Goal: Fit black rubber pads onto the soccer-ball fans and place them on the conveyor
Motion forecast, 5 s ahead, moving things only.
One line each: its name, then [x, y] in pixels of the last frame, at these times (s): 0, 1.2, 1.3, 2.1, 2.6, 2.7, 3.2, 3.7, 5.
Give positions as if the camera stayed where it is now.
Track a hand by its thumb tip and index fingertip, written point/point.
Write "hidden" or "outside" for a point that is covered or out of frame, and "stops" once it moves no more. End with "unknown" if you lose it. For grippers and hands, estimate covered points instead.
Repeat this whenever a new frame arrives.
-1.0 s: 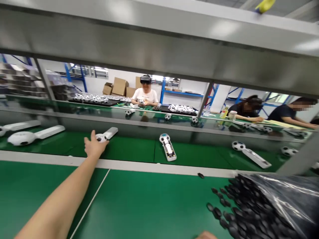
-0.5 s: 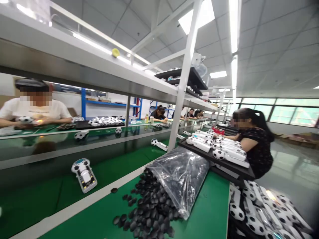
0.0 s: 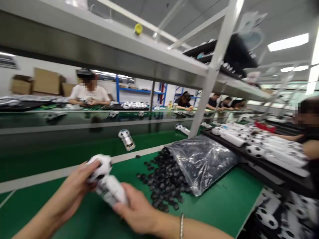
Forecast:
white soccer-ball handheld fan: [107, 181] [114, 185] [114, 185] [111, 187] [105, 163] [104, 155] [102, 143] stops
white soccer-ball handheld fan: outside outside outside outside outside outside outside hidden [106, 223]
left hand: [104, 165]/[108, 163] [120, 195]/[120, 178] [120, 195]/[120, 178] [120, 197]/[120, 178] [110, 159]/[112, 160] [107, 152]/[109, 153] [84, 144]/[73, 139] unknown
right hand: [113, 212]/[114, 190] [121, 198]/[118, 190] [120, 199]/[117, 190] [122, 199]/[117, 189] [116, 204]/[116, 191] [115, 206]/[115, 194] [123, 207]/[118, 197] [151, 175]/[147, 175] [133, 183]/[133, 183]

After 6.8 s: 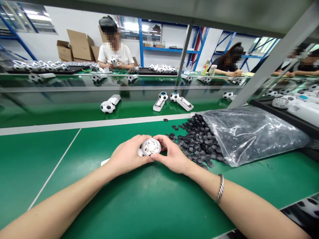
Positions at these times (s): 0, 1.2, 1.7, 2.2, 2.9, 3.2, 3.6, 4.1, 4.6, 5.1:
white soccer-ball handheld fan: [143, 151] [142, 144] [142, 145] [142, 145] [142, 144] [142, 145] [141, 144] [140, 142] [144, 141] [145, 142]
black pentagonal rubber pad: [152, 156] [143, 151] [143, 151] [141, 152] [142, 152] [141, 152] hidden hidden hidden hidden
black pentagonal rubber pad: hidden [170, 138] [166, 136] [151, 155] [146, 154] [144, 153] [141, 152] [149, 154] [144, 154] [139, 155]
left hand: [155, 157]/[153, 140] [136, 146]/[154, 137] [142, 155]/[155, 138] [155, 163]/[153, 138] [155, 157]/[153, 140] [155, 157]/[154, 141] [154, 157]/[154, 141] [151, 159]/[154, 140] [152, 160]/[154, 139] [148, 159]/[154, 143]
right hand: [152, 156]/[152, 141] [166, 140]/[164, 141] [167, 136]/[164, 137] [155, 155]/[156, 156] [154, 153]/[152, 142] [152, 153]/[152, 142] [157, 135]/[155, 132] [161, 141]/[158, 140] [169, 143]/[166, 144] [158, 147]/[155, 148]

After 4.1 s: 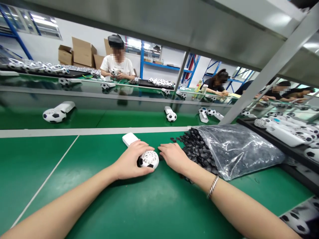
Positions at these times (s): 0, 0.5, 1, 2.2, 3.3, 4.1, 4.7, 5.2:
white soccer-ball handheld fan: [143, 153] [145, 153] [147, 153] [149, 153] [155, 155] [155, 157] [167, 129] [184, 126]
white soccer-ball handheld fan: [58, 112] [58, 112] [58, 112] [58, 112] [58, 112] [58, 112] [58, 112] [158, 112]
black pentagonal rubber pad: [150, 165] [145, 166] [140, 166] [141, 167] hidden hidden hidden hidden
black pentagonal rubber pad: hidden hidden [157, 158] [152, 167] [141, 165] [143, 169] hidden hidden
black pentagonal rubber pad: hidden hidden hidden hidden [158, 162] [153, 167] hidden hidden
left hand: [152, 171]/[155, 151] [152, 171]/[155, 150] [149, 171]/[155, 154] [153, 171]/[157, 156] [148, 170]/[155, 154] [153, 169]/[158, 157] [141, 118]/[144, 116] [152, 114]/[157, 112]
right hand: [160, 152]/[157, 151] [168, 155]/[165, 156] [161, 159]/[157, 160] [157, 157]/[161, 150] [161, 162]/[156, 163] [153, 166]/[158, 163] [170, 145]/[169, 140] [184, 129]/[179, 128]

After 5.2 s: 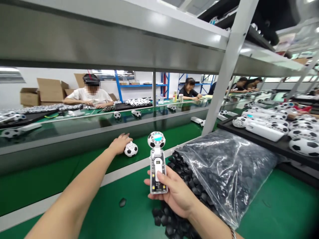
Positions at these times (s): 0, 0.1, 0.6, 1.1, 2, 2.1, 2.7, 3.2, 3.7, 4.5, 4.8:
white soccer-ball handheld fan: [158, 163] [157, 162] [144, 189] [136, 205] [152, 180] [151, 182] [141, 189] [127, 185] [118, 153] [170, 171] [170, 171]
white soccer-ball handheld fan: [129, 146] [131, 145] [86, 183] outside hidden hidden outside [47, 211] [88, 159] [93, 166] [93, 166]
black pentagonal rubber pad: [123, 202] [123, 202] [123, 202] [123, 202] [123, 202] [123, 202] [123, 202] [123, 202] [123, 202] [133, 209] [138, 211]
left hand: [128, 146]/[133, 141] [129, 146]/[133, 141] [95, 180]/[104, 171] outside/[101, 227] outside/[95, 238] outside/[96, 235] outside/[84, 218] [68, 214]/[69, 189] [92, 155]/[89, 152] [25, 228]/[29, 215] outside
right hand: [158, 171]/[154, 167] [157, 174]/[154, 166] [151, 190]/[147, 173] [147, 194]/[145, 184] [158, 177]/[153, 172] [157, 179]/[152, 173] [151, 186]/[148, 180] [139, 182]/[139, 177] [132, 147]/[132, 151] [127, 207]/[126, 210] [138, 215]/[131, 214]

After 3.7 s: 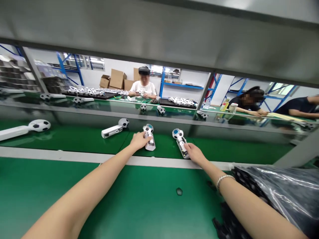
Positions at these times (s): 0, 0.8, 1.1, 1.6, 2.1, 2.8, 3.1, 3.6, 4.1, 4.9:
white soccer-ball handheld fan: [181, 143] outside stops
white soccer-ball handheld fan: [149, 137] [307, 167] stops
white soccer-ball handheld fan: [115, 128] [132, 154] [165, 224] [190, 227] [195, 234] [194, 234] [181, 221] [180, 211] [184, 218] [187, 220]
black pentagonal rubber pad: [179, 191] [197, 203] [207, 210] [231, 222] [220, 232] outside [190, 232] [181, 225] [182, 231] [185, 233]
black pentagonal rubber pad: hidden hidden hidden hidden hidden hidden [213, 183] [216, 206] outside outside
left hand: [152, 135]/[148, 132] [124, 169]/[122, 161] outside/[162, 205] [200, 231]/[192, 194] outside/[200, 199] outside/[202, 210] [183, 225]/[194, 201] [174, 217]/[195, 199] outside/[195, 202] outside/[199, 210]
right hand: [186, 142]/[184, 146] [186, 197]/[182, 199] [209, 214]/[198, 208] [235, 226]/[228, 224] outside [213, 214]/[210, 201] [215, 187]/[211, 182] [220, 211]/[210, 204] outside outside/[203, 218]

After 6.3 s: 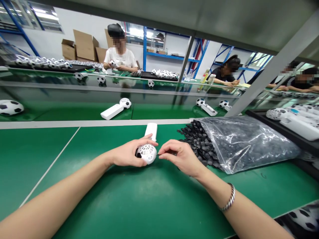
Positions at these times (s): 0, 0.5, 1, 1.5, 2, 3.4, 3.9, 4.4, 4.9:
black pentagonal rubber pad: [159, 155] [156, 156] [152, 156] [152, 156] [144, 156] hidden hidden hidden hidden
left hand: [144, 164]/[158, 146] [154, 168]/[160, 144] [154, 162]/[158, 146] [154, 161]/[158, 145] [145, 163]/[151, 145] [145, 156]/[149, 146] stops
right hand: [160, 155]/[159, 154] [155, 158]/[150, 160] [154, 157]/[157, 150] [172, 133]/[171, 131] [180, 128]/[176, 128] [147, 153]/[148, 154] [153, 153]/[149, 150] [150, 156]/[149, 156] [147, 155]/[149, 155]

